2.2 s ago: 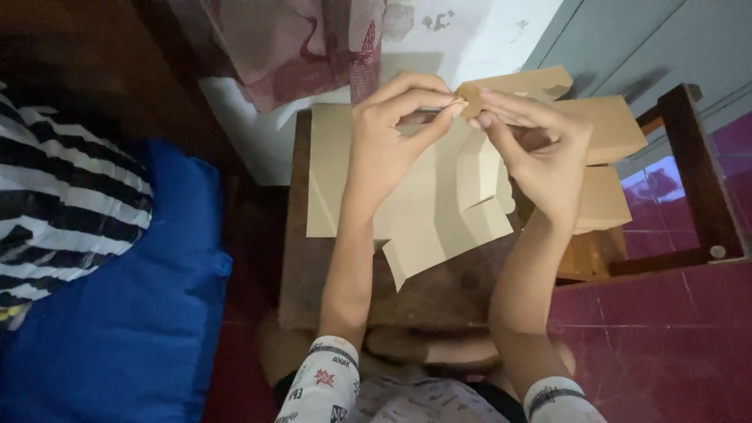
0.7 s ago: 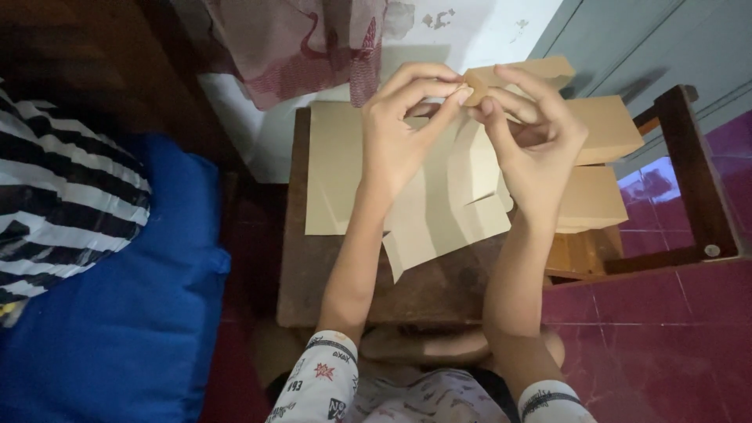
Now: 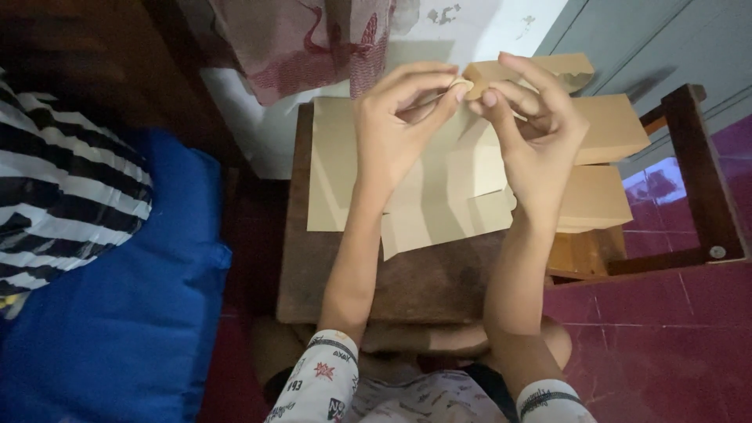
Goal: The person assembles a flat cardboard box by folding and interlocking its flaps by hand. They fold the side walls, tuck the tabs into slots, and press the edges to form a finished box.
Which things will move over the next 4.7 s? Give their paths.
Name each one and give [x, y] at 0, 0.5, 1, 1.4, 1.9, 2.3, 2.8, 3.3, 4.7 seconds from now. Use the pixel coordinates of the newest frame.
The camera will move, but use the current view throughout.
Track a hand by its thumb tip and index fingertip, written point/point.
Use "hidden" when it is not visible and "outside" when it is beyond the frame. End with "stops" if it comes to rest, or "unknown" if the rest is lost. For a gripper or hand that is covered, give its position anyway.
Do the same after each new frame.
brown cardboard box blank: [458, 167] [456, 173] [454, 176] [452, 179] [460, 168] [461, 155] [467, 161] [458, 164] [452, 153]
left hand: [462, 95]/[461, 82] [463, 96]/[463, 92] [463, 98]/[465, 95] [463, 107]/[465, 97] [462, 88]/[467, 83] [461, 87]/[462, 76] [479, 98]/[478, 95] [468, 102]/[471, 66] [465, 85]/[474, 81]
right hand: [484, 92]/[504, 58] [480, 101]/[490, 80] [480, 102]/[488, 85] [474, 100]/[489, 86] [476, 85]/[497, 64] [475, 84]/[490, 62] [484, 73]/[501, 62] [485, 89]/[493, 65] [473, 73]/[490, 54]

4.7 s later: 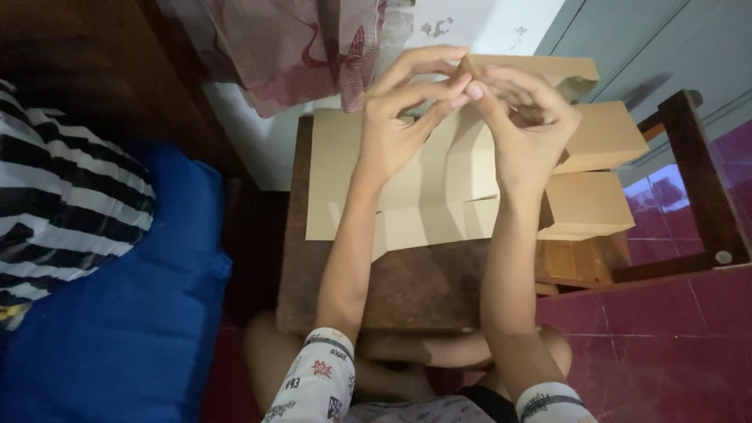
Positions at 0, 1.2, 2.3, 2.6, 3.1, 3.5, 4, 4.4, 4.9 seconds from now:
brown cardboard box blank: [452, 162] [442, 139] [455, 112] [448, 113] [451, 111] [447, 131] [438, 121] [464, 140] [451, 142]
left hand: [464, 98]/[472, 94] [390, 55]/[397, 51] [362, 39]/[339, 7] [346, 41]/[329, 5] [505, 118]/[447, 163] [457, 88]/[438, 154] [478, 158]/[450, 48] [476, 122]/[470, 86] [454, 81]/[448, 128]
right hand: [471, 87]/[487, 68] [527, 141]/[534, 94] [548, 127]/[546, 127] [542, 120]/[553, 139] [507, 119]/[558, 159] [476, 130]/[500, 149] [497, 133]/[520, 147] [506, 112]/[513, 108] [460, 128]/[472, 130]

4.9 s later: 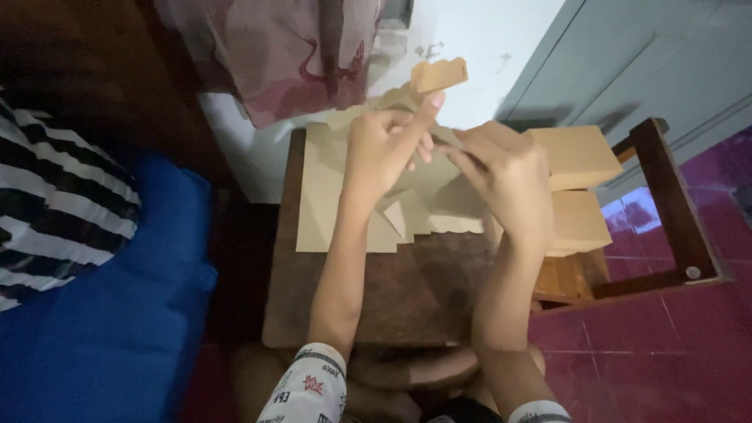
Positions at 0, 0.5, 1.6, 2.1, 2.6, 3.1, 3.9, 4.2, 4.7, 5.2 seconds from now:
brown cardboard box blank: [435, 159] [444, 158] [463, 148] [470, 150] [467, 148] [461, 147] [464, 140] [461, 141] [439, 147] [423, 146]
left hand: [438, 102]/[432, 145] [412, 122]/[408, 119] [451, 122]/[437, 104] [470, 120]/[433, 102] [468, 117]/[436, 95] [479, 117]/[466, 104] [481, 116]/[473, 102] [487, 122]/[478, 93] [468, 111]/[468, 89] [467, 112]/[471, 90]
right hand: [444, 146]/[454, 148] [482, 141]/[488, 128] [516, 108]/[529, 102] [496, 103]/[515, 96] [491, 104]/[526, 96] [496, 106]/[517, 115] [504, 103]/[524, 113] [499, 107]/[516, 114] [506, 111]/[504, 112] [491, 115]/[489, 114]

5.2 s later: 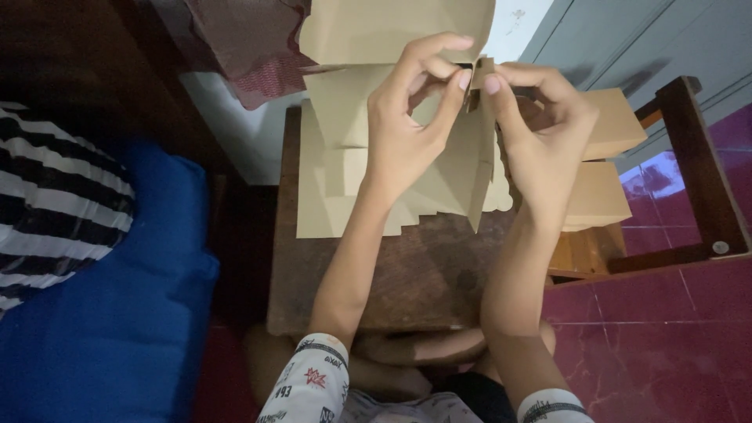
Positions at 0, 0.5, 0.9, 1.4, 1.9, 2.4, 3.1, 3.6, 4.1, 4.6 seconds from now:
brown cardboard box blank: [417, 115] [407, 112] [421, 119] [451, 119] [439, 123] [445, 119] [443, 124] [436, 127] [438, 114] [470, 107]
left hand: [464, 74]/[468, 47] [475, 77]/[454, 22] [452, 72]/[442, 36] [465, 75]/[453, 27] [431, 71]/[423, 14] [440, 72]/[435, 27] [449, 82]/[440, 46] [431, 80]/[405, 80] [452, 87]/[415, 94] [346, 49]/[350, 44]
right hand: [491, 75]/[490, 75] [501, 75]/[503, 74] [480, 84]/[483, 71] [473, 78]/[479, 52] [441, 105]/[456, 53] [446, 102]/[464, 53] [445, 103]/[459, 58] [424, 105]/[435, 59] [437, 112]/[464, 58] [551, 103]/[597, 44]

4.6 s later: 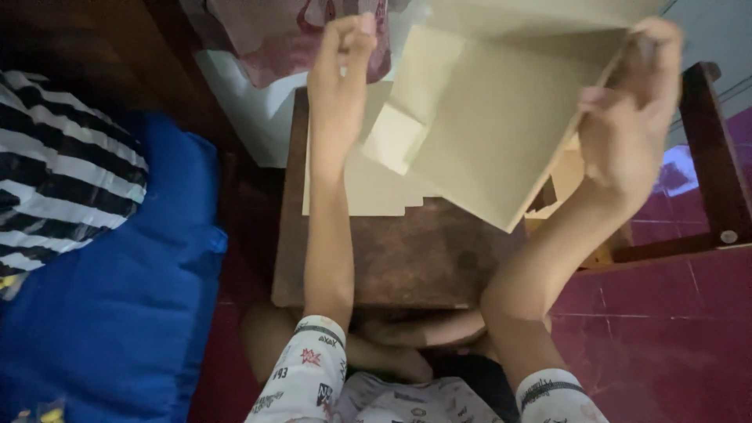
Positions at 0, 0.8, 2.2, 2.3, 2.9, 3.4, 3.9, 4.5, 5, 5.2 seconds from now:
brown cardboard box blank: [493, 100] [477, 86] [492, 116] [491, 112] [486, 99] [482, 93] [486, 74] [499, 60] [511, 54] [519, 50]
left hand: [367, 37]/[371, 32] [391, 54]/[394, 28] [431, 69]/[436, 50] [431, 70]/[435, 49] [442, 55]/[451, 46] [436, 45]/[442, 25] [438, 50]/[447, 30] [440, 47]/[462, 27] [463, 50]/[470, 33] [474, 45]/[476, 36]
right hand: [581, 98]/[636, 35] [554, 61]/[603, 28] [544, 29]/[508, 41] [543, 30]/[512, 60] [499, 65]/[524, 22] [526, 41]/[537, 17] [507, 50]/[535, 9] [517, 48]/outside [524, 50]/outside [537, 56]/[672, 1]

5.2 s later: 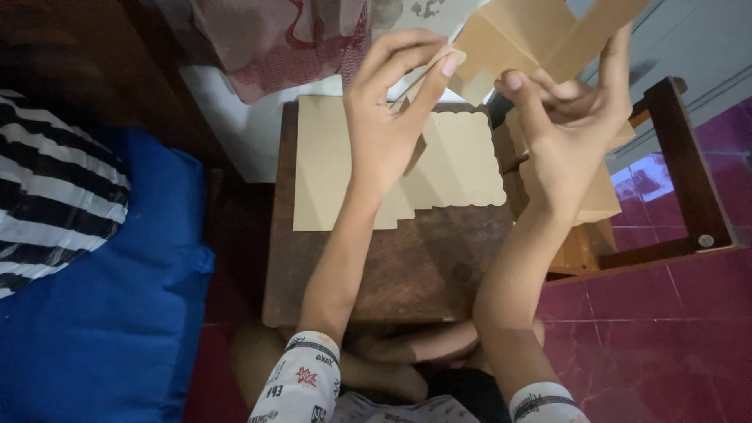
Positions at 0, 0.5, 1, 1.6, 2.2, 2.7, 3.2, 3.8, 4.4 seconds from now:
brown cardboard box blank: [493, 65] [491, 70] [509, 72] [510, 76] [518, 79] [528, 69] [549, 86] [527, 98] [528, 101]
left hand: [452, 60]/[453, 51] [441, 58]/[453, 53] [460, 73]/[466, 63] [464, 71]/[469, 61] [468, 75]/[472, 63] [481, 74]/[484, 67] [486, 78]/[487, 60] [455, 78]/[451, 91] [463, 87]/[461, 90]
right hand: [510, 69]/[628, 20] [509, 68]/[619, 15] [476, 84]/[574, 16] [477, 82]/[579, 16] [480, 83]/[579, 13] [503, 74]/[563, 6] [500, 66]/[558, 12] [480, 70]/[512, 21] [477, 73]/[509, 21]

